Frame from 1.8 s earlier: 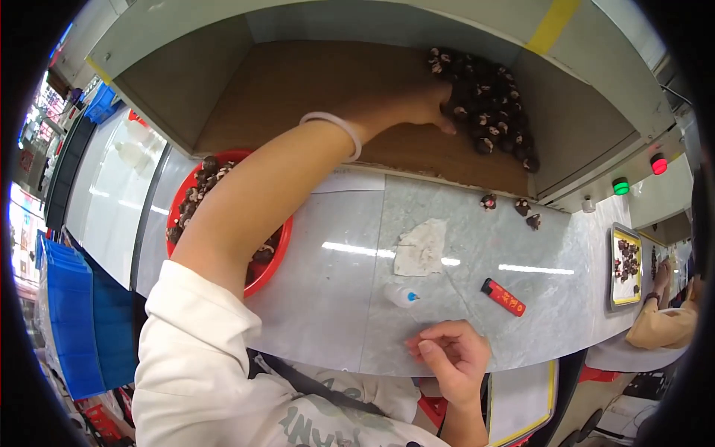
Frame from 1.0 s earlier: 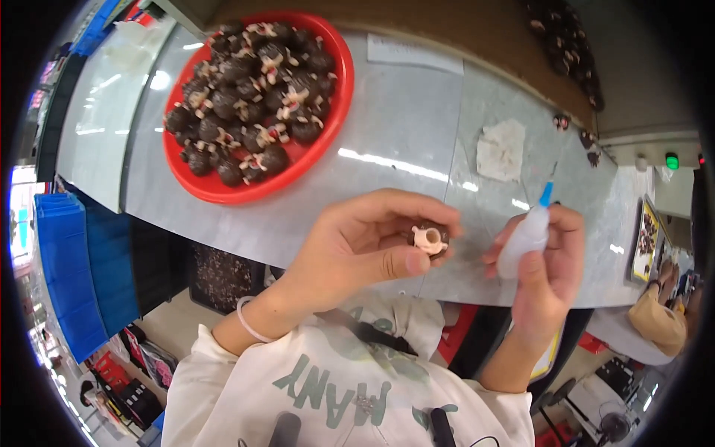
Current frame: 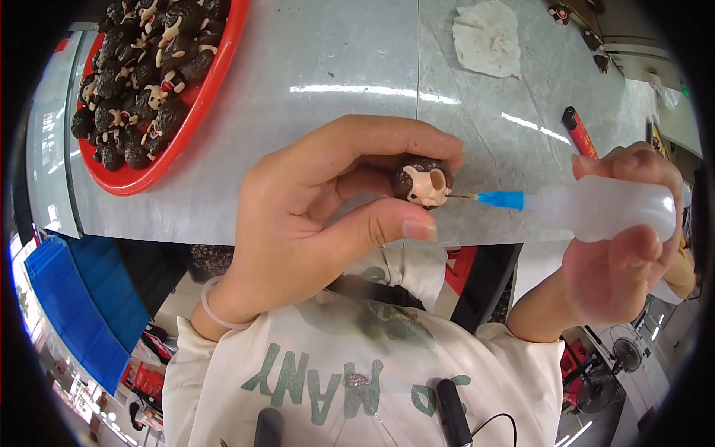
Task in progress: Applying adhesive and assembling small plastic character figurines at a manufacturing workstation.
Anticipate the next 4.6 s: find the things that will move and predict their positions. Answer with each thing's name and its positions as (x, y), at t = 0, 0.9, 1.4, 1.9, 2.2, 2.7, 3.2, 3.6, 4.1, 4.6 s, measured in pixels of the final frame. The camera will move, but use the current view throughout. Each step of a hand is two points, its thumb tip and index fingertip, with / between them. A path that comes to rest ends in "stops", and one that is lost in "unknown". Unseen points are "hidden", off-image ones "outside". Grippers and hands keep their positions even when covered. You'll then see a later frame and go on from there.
glue bottle with blue needle tip: (603, 209) (625, 175) (516, 107) stops
brown figurine head: (423, 183) (431, 187) (407, 189) (418, 186) (423, 186) (424, 190) (424, 200) (423, 208) (443, 190) hidden
brown figurine body with red bib: (591, 39) (591, 39) (591, 39) (601, 45) (602, 62) (627, 161) (474, 211) (461, 202) (468, 205) (450, 227)
left hand: (454, 251)/(427, 134) (460, 254)/(440, 148) (415, 227)/(421, 147) (421, 221)/(437, 149) (423, 224)/(443, 147) (440, 234)/(420, 132) (441, 265)/(420, 148) (433, 265)/(431, 166) (444, 240)/(440, 137) (448, 240)/(468, 153)
right hand: (639, 243)/(612, 149) (627, 217)/(626, 161) (621, 82)/(620, 69) (595, 43)/(604, 40) (588, 62)/(590, 52) (627, 187)/(624, 137) (459, 246)/(515, 187) (431, 250)/(489, 193) (487, 231)/(505, 178) (482, 209)/(484, 185)

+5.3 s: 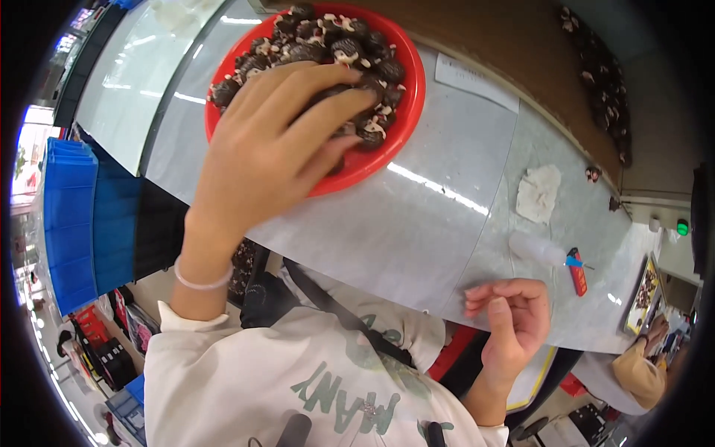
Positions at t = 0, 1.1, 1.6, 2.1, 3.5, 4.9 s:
glue bottle with blue needle tip: (540, 250) (540, 250) (540, 250) (550, 281) (563, 328) (539, 247)
brown figurine head: hidden (556, 18) (549, 76) (474, 264) (484, 278) (483, 279)
left hand: (342, 138)/(360, 94) (552, 25)/(566, 21) (560, 59)/(560, 52) (480, 292)/(485, 239) (489, 320)/(495, 258) (477, 300)/(494, 258)
right hand: (499, 298)/(504, 290) (469, 305)/(470, 296) (531, 284)/(552, 265) (532, 293)/(549, 263) (560, 355)/(591, 297) (582, 180)/(585, 162)

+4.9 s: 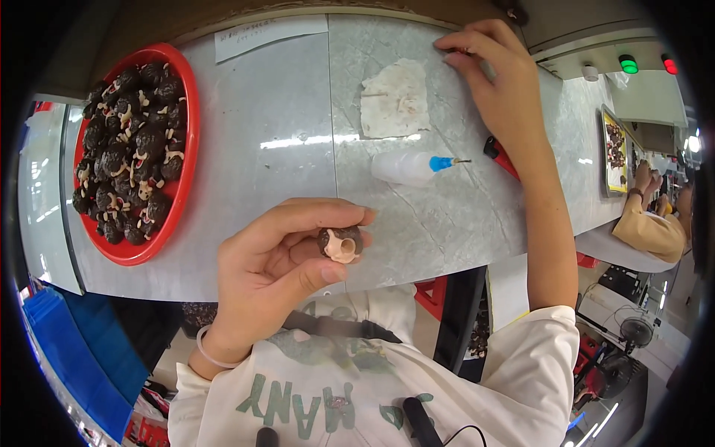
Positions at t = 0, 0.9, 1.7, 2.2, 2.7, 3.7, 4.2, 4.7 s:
brown figurine head: (341, 244) (343, 267) (350, 250) (351, 255) (350, 249) (354, 250) (337, 243) (261, 254)
brown figurine body with red bib: (458, 50) (380, 264) (386, 242) (390, 246) (388, 242) (364, 262) (366, 251) (257, 273)
left hand: (344, 272)/(348, 211) (363, 313)/(344, 238) (363, 290)/(345, 220) (364, 297)/(350, 225) (369, 286)/(352, 217) (342, 263)/(342, 215) (328, 263)/(328, 213) (253, 310)/(282, 209)
right hand: (458, 57)/(450, 35) (367, 288)/(388, 245) (367, 278)/(390, 224) (379, 284)/(392, 232) (374, 289)/(396, 237) (380, 268)/(389, 235) (363, 281)/(388, 237) (383, 264)/(391, 266)

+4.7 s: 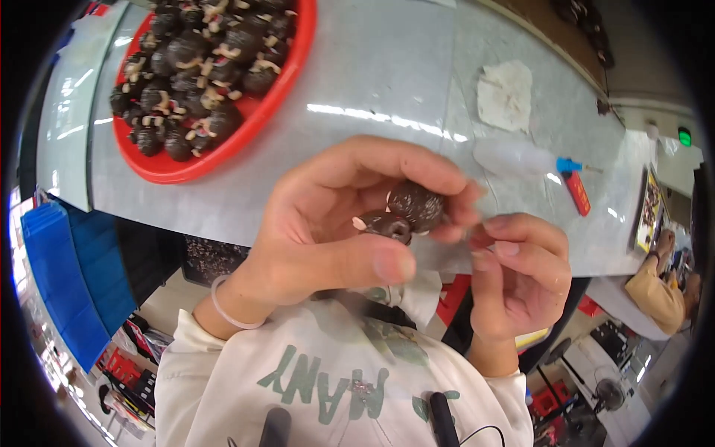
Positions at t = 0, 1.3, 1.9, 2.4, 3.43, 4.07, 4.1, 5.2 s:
glue bottle with blue needle tip: (517, 160) (517, 160) (517, 160) (517, 160) (517, 160) (585, 264) (584, 264) (564, 289)
brown figurine head: hidden outside outside outside (376, 161) (436, 223) (439, 225) (441, 234)
red bowl of figurines: (212, 76) (227, 57) (241, 66) (250, 63) (224, 79) stops
left hand: (418, 270)/(430, 165) (141, 30)/(148, 11) (100, 59)/(134, 27) (182, 56)/(184, 11) (462, 224)/(430, 122) (450, 281)/(454, 194) (453, 281)/(456, 192) (460, 291)/(461, 204)
right hand: (480, 252)/(504, 254) (495, 226)/(494, 219) (492, 223)/(491, 219) (486, 228)/(487, 223) (483, 196)/(498, 154) (589, 333)/(604, 229) (599, 317)/(603, 222) (550, 343)/(603, 256)

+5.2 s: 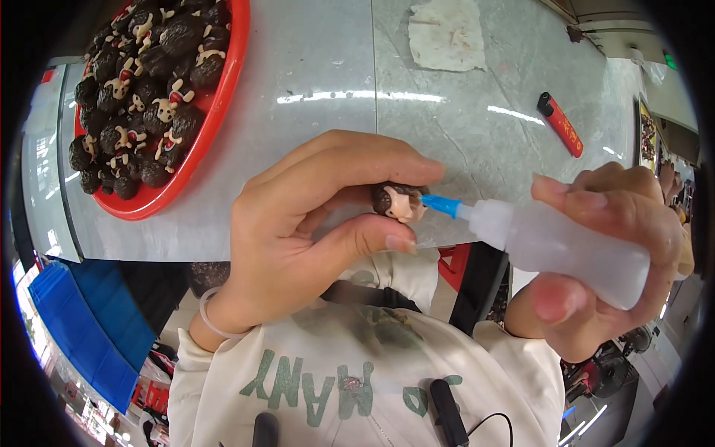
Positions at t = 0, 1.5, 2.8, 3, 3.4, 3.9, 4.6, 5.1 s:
glue bottle with blue needle tip: (564, 246) (506, 100) stops
brown figurine head: (399, 202) (373, 204) (400, 227) (403, 220) (420, 213) (428, 203) hidden hidden
brown figurine body with red bib: (575, 34) (608, 130) (436, 219) (432, 216) (438, 224) (407, 240) hidden hidden
left hand: (427, 268)/(413, 162) (388, 237)/(400, 173) (412, 278)/(403, 187) (416, 273)/(404, 184) (410, 240)/(412, 167) (422, 258)/(420, 161) (157, 109)/(146, 63) (156, 96)/(143, 26)
right hand: (554, 323)/(609, 195) (604, 147)/(619, 128) (414, 253)/(471, 218) (415, 257)/(468, 215) (473, 238)/(472, 191) (445, 217)/(426, 160) (459, 209)/(460, 188) (636, 167)/(635, 166)

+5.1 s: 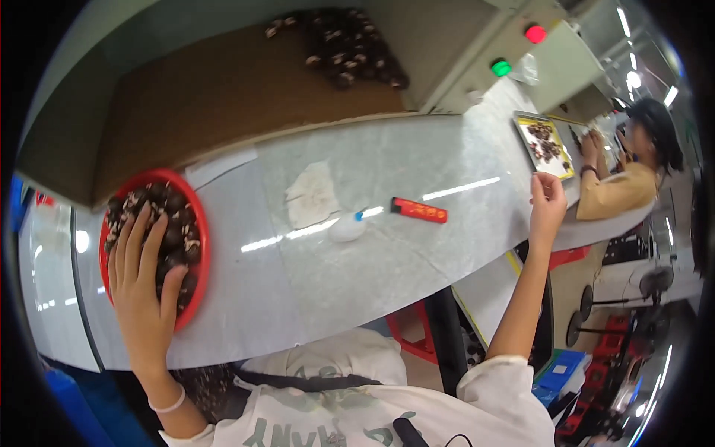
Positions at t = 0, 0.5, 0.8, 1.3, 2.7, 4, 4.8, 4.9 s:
metal tray with yellow-edged liner: (545, 146) (545, 162) (556, 200) (556, 198) (562, 300) (568, 169) stops
batch of brown figurine bodies: (543, 143) (543, 155) (542, 187) (447, 155) (424, 150) stops
left hand: (178, 265)/(160, 221) (150, 262)/(137, 230) (150, 255)/(139, 227) (154, 260)/(138, 232) (390, 332)/(411, 310) (315, 317)/(329, 305) (250, 60)/(257, 48) (259, 47)/(262, 33)
right hand: (536, 184)/(537, 183) (556, 198)/(563, 200) (592, 232)/(599, 212) (626, 194)/(603, 173) (635, 308)/(632, 274) (482, 119)/(477, 111) (458, 172)/(453, 156) (459, 189)/(455, 176)

